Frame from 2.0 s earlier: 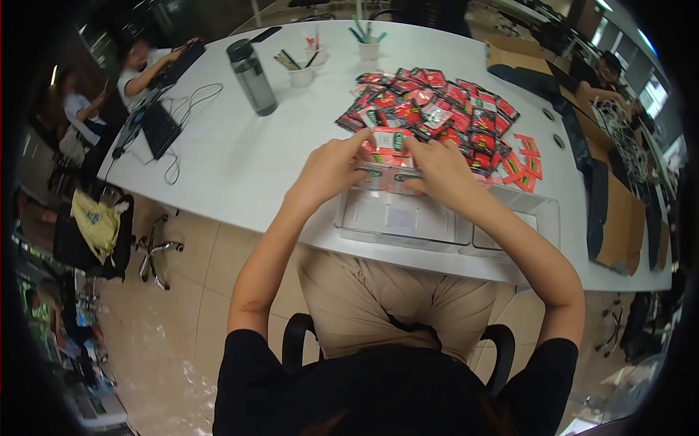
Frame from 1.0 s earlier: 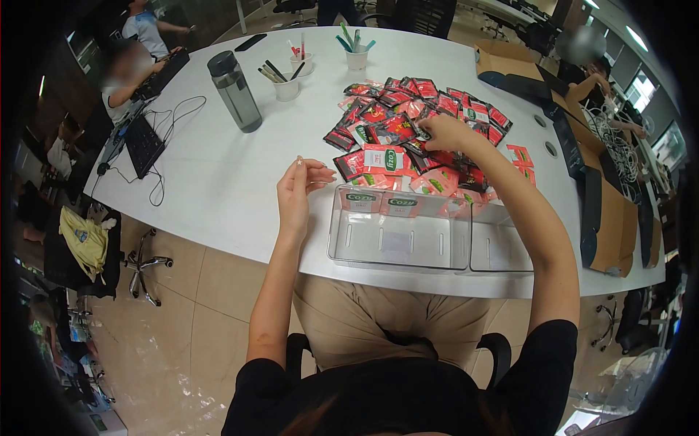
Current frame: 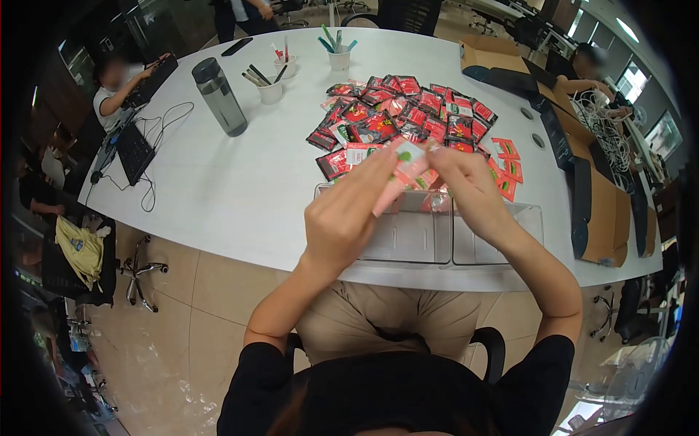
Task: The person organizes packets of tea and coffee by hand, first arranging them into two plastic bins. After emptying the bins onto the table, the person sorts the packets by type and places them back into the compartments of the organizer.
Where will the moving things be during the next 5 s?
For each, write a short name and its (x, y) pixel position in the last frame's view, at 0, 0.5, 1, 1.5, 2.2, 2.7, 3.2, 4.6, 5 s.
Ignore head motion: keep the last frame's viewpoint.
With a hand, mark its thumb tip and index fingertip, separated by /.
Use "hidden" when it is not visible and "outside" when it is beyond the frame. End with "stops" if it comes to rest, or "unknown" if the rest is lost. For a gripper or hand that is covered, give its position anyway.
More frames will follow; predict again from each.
pink Cozy tea packet: (381, 201) (381, 201) (381, 201) (381, 201) (381, 201) (381, 201) (369, 234) (369, 208) (373, 204)
pink Cozy tea packet: (402, 172) (424, 193) (419, 207) stops
left hand: (379, 188)/(389, 153) (355, 190)/(363, 171) outside (364, 203)/(376, 174) (337, 164)/(339, 152) (335, 172)/(341, 159) (340, 195)/(353, 183) stops
right hand: (423, 158)/(408, 158) (437, 195)/(444, 182) (431, 205)/(423, 177) (433, 210)/(439, 178) (404, 159)/(403, 144) (369, 164)/(377, 154) (380, 252)/(379, 236) (375, 208)/(373, 171) (383, 204)/(377, 166)

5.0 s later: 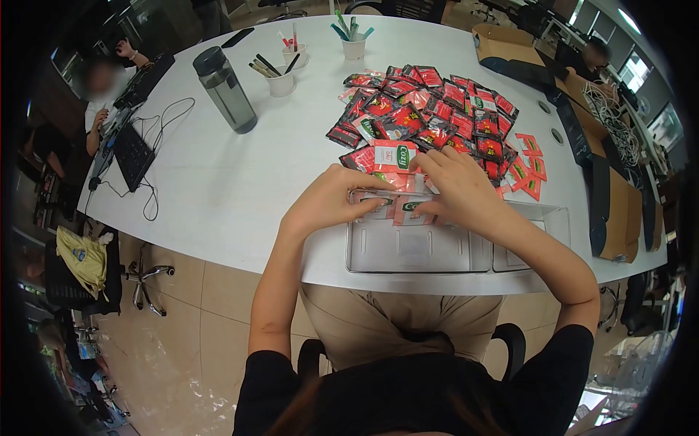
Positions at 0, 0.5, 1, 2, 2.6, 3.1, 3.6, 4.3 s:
red Cozy tea packet: hidden hidden hidden hidden hidden hidden (592, 165) (489, 260)
red Cozy tea packet: hidden hidden hidden hidden hidden hidden (571, 158) (476, 271)
red Cozy tea packet: hidden hidden hidden hidden hidden hidden (578, 198) (455, 287)
left hand: (377, 202)/(390, 188) (383, 200)/(390, 184) outside (486, 275)/(495, 265) (483, 274)/(494, 265) (483, 275)/(495, 265) (503, 292)/(521, 274) (461, 293)/(457, 262)
right hand: (423, 211)/(418, 169) (437, 229)/(438, 175) (587, 241)/(582, 227) (585, 252)/(563, 223) (531, 196)/(524, 140) (533, 159)/(527, 146) (591, 178)/(585, 165) (489, 271)/(492, 248)

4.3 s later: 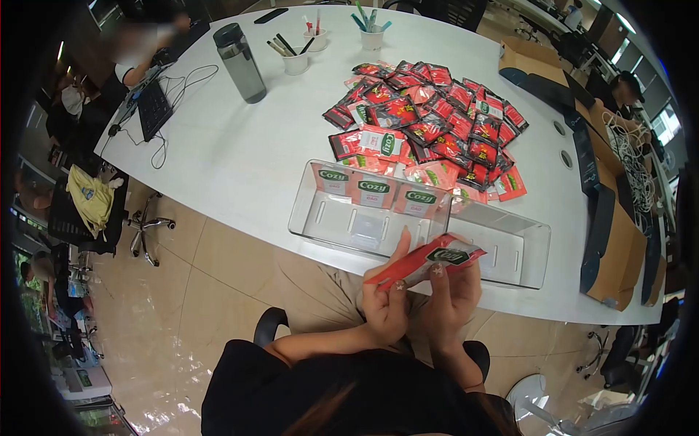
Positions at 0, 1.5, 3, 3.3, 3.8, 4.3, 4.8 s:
red Cozy tea packet: (442, 257) (328, 183) stops
red Cozy tea packet: (421, 262) (286, 179) (365, 199) (366, 199) (371, 195) stops
red Cozy tea packet: (393, 272) (246, 175) (257, 184) (257, 181) (259, 174) (263, 171) (255, 170)
left hand: (398, 280)/(402, 249) (260, 182)/(247, 172) (249, 186)/(251, 174) (257, 187)/(248, 174) (248, 186)/(242, 176) (256, 186)/(248, 176) (255, 188)/(241, 179)
right hand: (434, 266)/(442, 241) (336, 186)/(330, 163) (368, 208)/(361, 201) (370, 213)/(364, 197) (380, 205)/(381, 190) (363, 203)/(353, 156) (365, 203)/(357, 148)

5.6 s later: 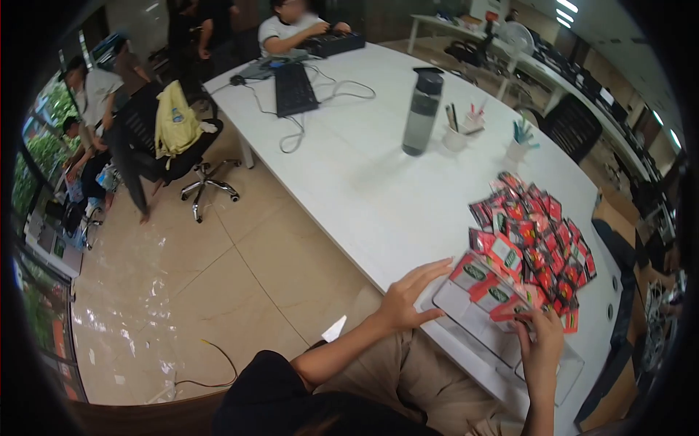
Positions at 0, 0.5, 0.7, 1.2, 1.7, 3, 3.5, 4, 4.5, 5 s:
black and red coffee packet: hidden hidden hidden hidden hidden (533, 323) (534, 346) (569, 360) (562, 364) (548, 337)
black and red coffee packet: hidden hidden hidden hidden hidden (504, 337) (499, 369) (508, 333) (498, 338) (501, 339)
black and red coffee packet: hidden hidden hidden hidden hidden (502, 364) (495, 401) (491, 368) (482, 370) (485, 371)
left hand: (448, 310)/(446, 262) (456, 311)/(455, 269) (455, 312)/(455, 269) (458, 320)/(455, 268) (458, 318)/(456, 268) (494, 391)/(499, 319) (503, 343)/(517, 339) (484, 342)/(489, 321) (473, 342)/(482, 327) (478, 345)/(483, 328)
right hand: (519, 325)/(525, 317) (520, 326)/(530, 312) (523, 321)/(536, 301) (532, 259)/(542, 235) (512, 239)/(524, 202) (526, 357)/(534, 349) (523, 390)/(528, 383) (569, 364)/(581, 344) (567, 360)/(583, 340) (549, 341)/(564, 318)

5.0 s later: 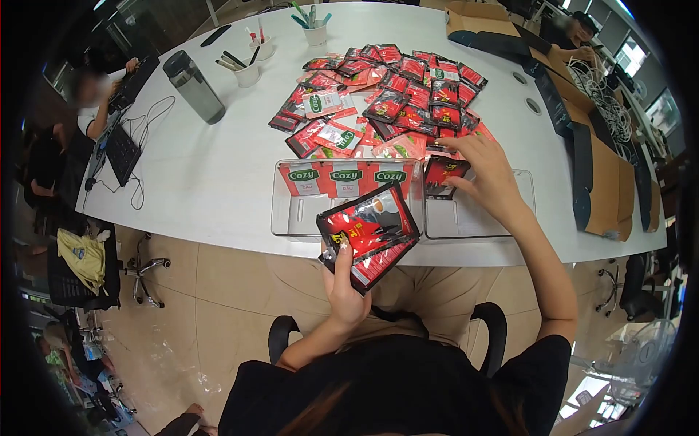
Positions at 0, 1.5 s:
black and red coffee packet: (368, 221) (504, 197)
black and red coffee packet: (377, 264) (427, 259)
left hand: (340, 246)/(338, 224) (436, 277)/(426, 222)
right hand: (451, 180)/(445, 146) (499, 203)/(512, 174)

